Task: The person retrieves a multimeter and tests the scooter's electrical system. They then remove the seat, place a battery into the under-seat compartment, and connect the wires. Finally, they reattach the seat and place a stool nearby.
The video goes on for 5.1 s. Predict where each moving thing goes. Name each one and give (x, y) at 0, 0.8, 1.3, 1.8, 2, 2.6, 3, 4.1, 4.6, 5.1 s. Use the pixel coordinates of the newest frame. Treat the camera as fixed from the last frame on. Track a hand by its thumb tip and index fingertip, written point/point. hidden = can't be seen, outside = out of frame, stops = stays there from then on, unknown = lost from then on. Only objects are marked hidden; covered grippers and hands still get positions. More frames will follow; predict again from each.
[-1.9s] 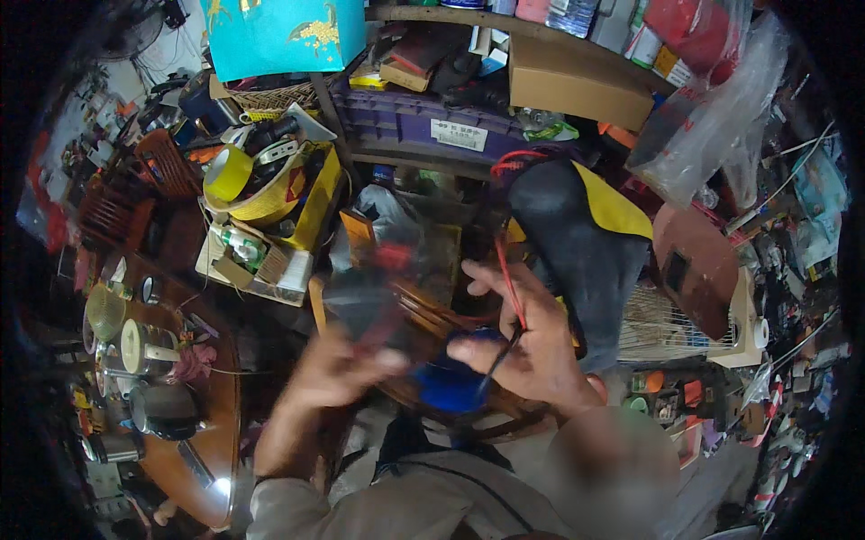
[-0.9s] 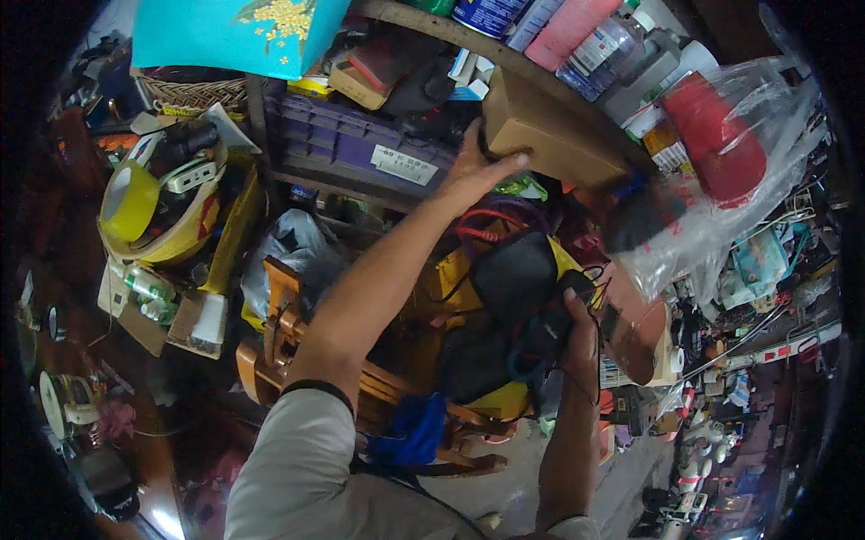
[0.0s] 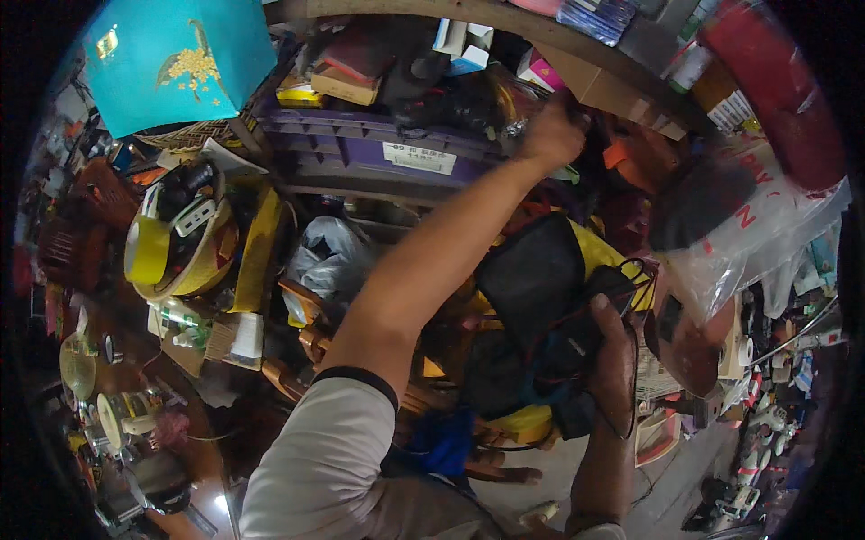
blue and grey clamp multimeter: (574, 344) (596, 343) (640, 361) hidden hidden hidden hidden (631, 400) (585, 352) (576, 353)
left hand: (587, 116)/(577, 97) (391, 277)/(390, 274) (441, 232)/(438, 228) (490, 213)/(487, 195) (493, 203)/(485, 185) (406, 195)/(397, 175) (385, 198)/(367, 181) (429, 236)/(427, 229) (417, 259)/(419, 249) (404, 142)/(382, 121)
right hand: (606, 299)/(598, 287) (637, 297)/(618, 297) (672, 309)/(674, 292) (707, 324)/(711, 308) (697, 324)/(701, 310) (676, 319)/(676, 308) (669, 326)/(669, 313) (638, 324)/(633, 314) (614, 312)/(598, 300) (607, 310)/(588, 305)

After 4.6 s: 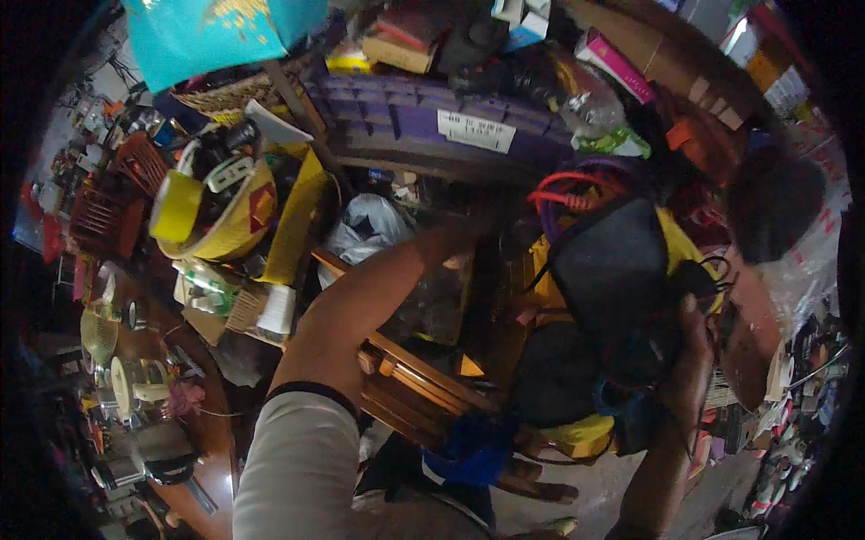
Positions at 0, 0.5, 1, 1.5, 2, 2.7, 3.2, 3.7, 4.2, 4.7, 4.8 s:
black power tool with red trigger: (511, 74) (511, 74) (511, 74) (511, 74) (511, 74) (551, 77) (567, 60) (558, 70) stops
small cardboard box with dark red top: (403, 40) (403, 40) (403, 40) (403, 40) (403, 40) (403, 40) (403, 40) (403, 40) (392, 19) (384, 13) (392, 14)
left hand: (468, 245)/(470, 235) (464, 108)/(440, 87) (498, 46)/(461, 5) (477, 22)/outside (484, 46)/(465, 21) (570, 124)/(550, 86) (605, 87)/(566, 64) (466, 62)/(446, 36) (417, 52)/(400, 4) (400, 44)/outside (402, 48)/(379, 4)
right hand: (684, 306)/(665, 293) (683, 299)/(660, 295) (679, 305)/(669, 298) (694, 307)/(684, 283) (691, 302)/(674, 293) (688, 293)/(670, 286) (689, 297)/(670, 288) (692, 294)/(668, 290) (690, 303)/(660, 315) (687, 302)/(665, 309) (687, 303)/(664, 308)

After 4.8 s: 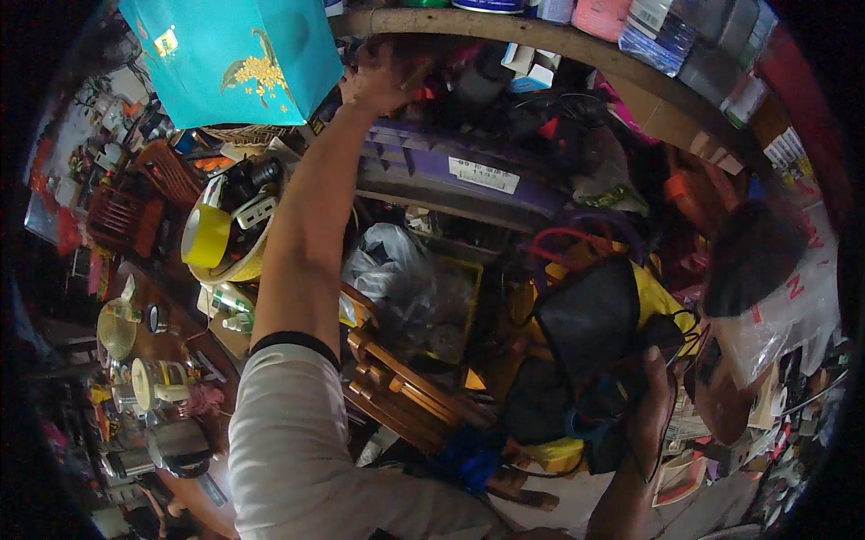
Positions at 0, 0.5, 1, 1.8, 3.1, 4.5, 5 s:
blue and grey clamp multimeter: (620, 386) (617, 393) (628, 396) outside hidden hidden hidden
small cardboard box with dark red top: (399, 57) (402, 74) (528, 178) hidden hidden hidden hidden
left hand: (409, 88)/(387, 43) (421, 121)/(414, 82) (487, 380)/(491, 363) outside unknown
right hand: (653, 350)/(634, 352) (656, 348)/(643, 330) (678, 359)/(657, 343) outside outside unknown

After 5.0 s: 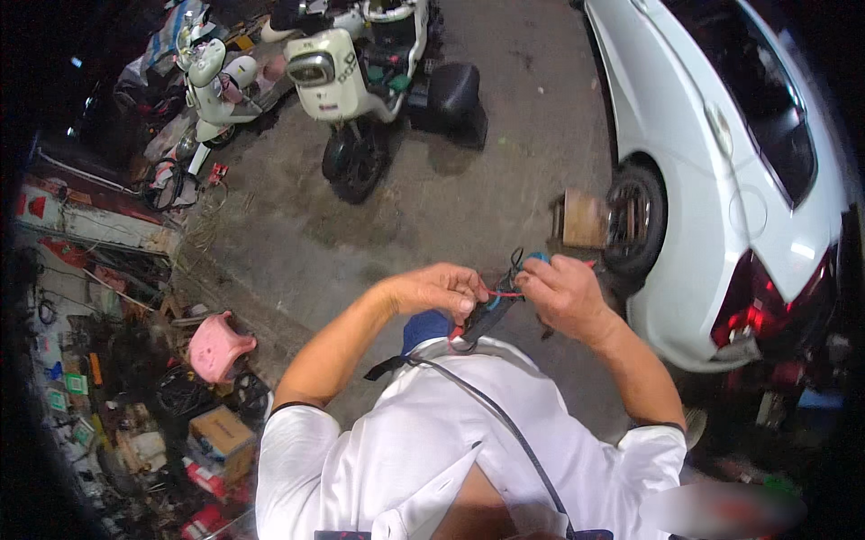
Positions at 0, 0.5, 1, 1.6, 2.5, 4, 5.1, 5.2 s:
blue and grey clamp multimeter: (495, 305) (527, 112) outside outside outside outside outside outside
red test probe with lead: (511, 277) (571, 99) (610, 64) outside outside outside outside outside
left hand: (473, 308)/(485, 299) (524, 116)/(524, 124) outside outside outside outside outside outside
right hand: (532, 291)/(524, 282) (579, 106)/(578, 100) (605, 54)/(603, 55) outside outside outside outside outside

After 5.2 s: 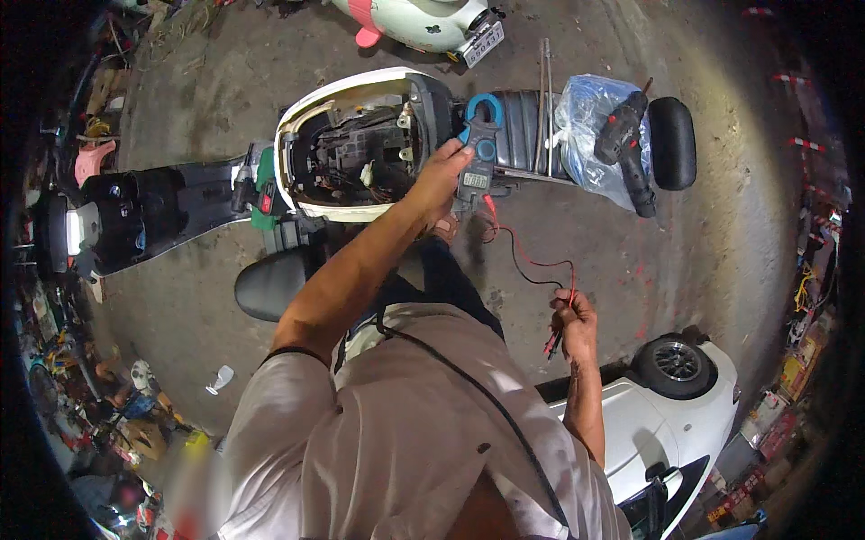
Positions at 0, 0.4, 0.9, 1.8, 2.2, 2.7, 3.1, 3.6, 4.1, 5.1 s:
blue and grey clamp multimeter: (478, 155) (467, 166) (458, 143) (467, 140) (459, 141) stops
red test probe with lead: (554, 339) (539, 308) (543, 321) (538, 313) (494, 262) (418, 262) (395, 247) (419, 222) (402, 202) (391, 177)
black test probe with lead: (549, 343) hidden hidden hidden (482, 266) (428, 255) (386, 247) (411, 224) (394, 204) (385, 185)
white wire connector: (368, 173) (368, 173) (368, 173) (368, 173) (368, 173) (368, 173) (368, 173) (375, 182) (384, 181) (384, 178)
left hand: (470, 148)/(479, 148) (455, 152)/(470, 157) (457, 128)/(438, 120) (454, 141)/(440, 125) (488, 283)/(485, 273) (405, 273)/(404, 264) (364, 218)/(377, 211) (374, 184)/(382, 178) (382, 168)/(382, 178) (379, 166)/(385, 170)
right hand: (559, 302)/(556, 294) (540, 278)/(534, 270) (538, 288)/(532, 274) (552, 271)/(547, 257) (521, 234)/(519, 230) (461, 265)/(463, 265) (388, 260)/(393, 251) (409, 231)/(411, 236) (400, 216)/(399, 221) (389, 190)/(395, 199)

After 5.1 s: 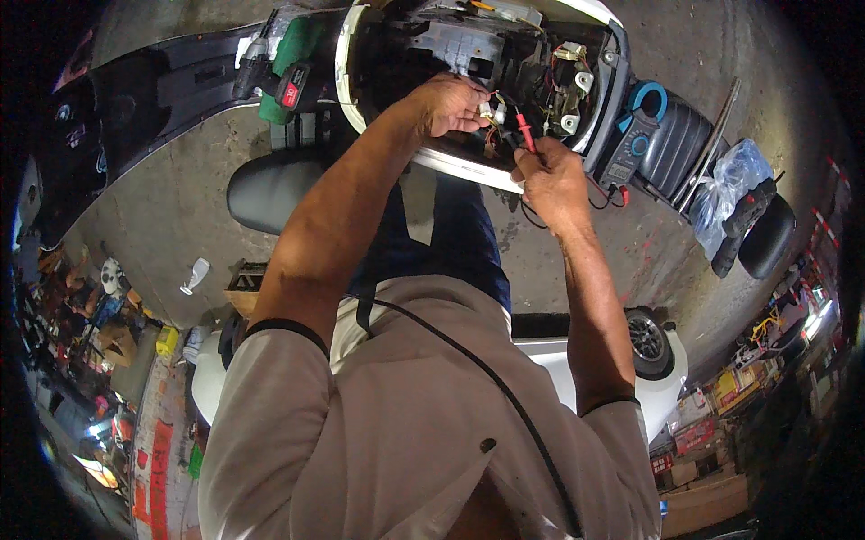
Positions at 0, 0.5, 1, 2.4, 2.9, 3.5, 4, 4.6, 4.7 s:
red test probe with lead: (526, 132) (522, 129) (524, 127) (525, 126) (512, 131) (498, 131) (512, 142) (520, 152) (513, 150)
black test probe with lead: (512, 139) (507, 139) (508, 137) (507, 135) (497, 131) (488, 144) (482, 153) stops
left hand: (489, 93)/(490, 98) (490, 97)/(488, 104) (489, 99)/(489, 104) (486, 99)/(490, 103) (493, 108)/(490, 97) (495, 125)/(493, 96) stops
right hand: (520, 151)/(520, 161) (516, 147)/(518, 158) (518, 144)/(519, 155) (515, 145)/(518, 157) (508, 147)/(515, 150) (499, 151)/(507, 154) (518, 167)/(525, 159) (526, 174)/(530, 159) (521, 175)/(526, 159)

